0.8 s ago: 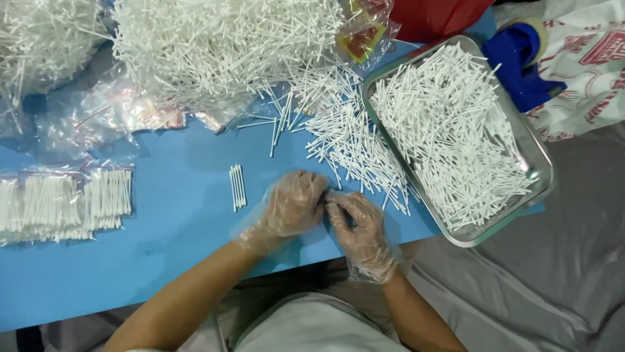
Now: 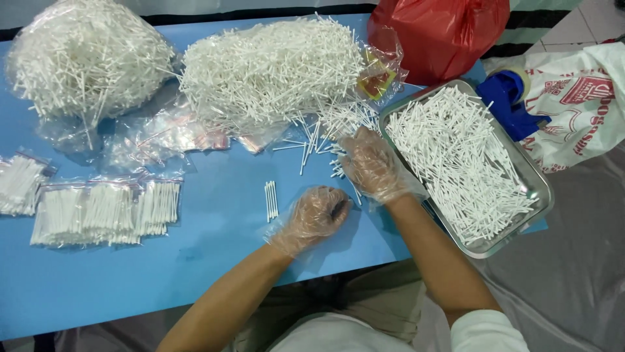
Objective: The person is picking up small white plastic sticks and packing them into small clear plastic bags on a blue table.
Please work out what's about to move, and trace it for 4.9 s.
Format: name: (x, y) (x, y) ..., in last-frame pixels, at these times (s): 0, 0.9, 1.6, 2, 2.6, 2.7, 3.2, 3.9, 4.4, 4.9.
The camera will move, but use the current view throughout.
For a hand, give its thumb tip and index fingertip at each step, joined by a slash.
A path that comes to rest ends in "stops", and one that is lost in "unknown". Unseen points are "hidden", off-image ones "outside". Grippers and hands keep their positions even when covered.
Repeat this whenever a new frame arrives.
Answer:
small bunch of white cotton swabs: hidden (405, 153) (389, 206) (382, 206) (374, 206) (371, 204) (363, 203) (361, 210) (350, 200) (346, 201)
left hand: (351, 203)/(345, 205) (343, 186)/(346, 178) (391, 215)/(394, 220) (380, 214)/(387, 221) (380, 212)/(387, 225) (379, 213)/(384, 224) (364, 214)/(371, 220) (360, 218)/(367, 224) (353, 203)/(362, 209) (351, 207)/(358, 205)
right hand: (346, 158)/(345, 150) (416, 147)/(409, 145) (399, 190)/(388, 191) (389, 207)/(384, 209) (378, 201)/(380, 217) (375, 199)/(376, 216) (366, 197)/(362, 188) (369, 200)/(367, 199) (397, 185)/(395, 191) (362, 214)/(360, 220)

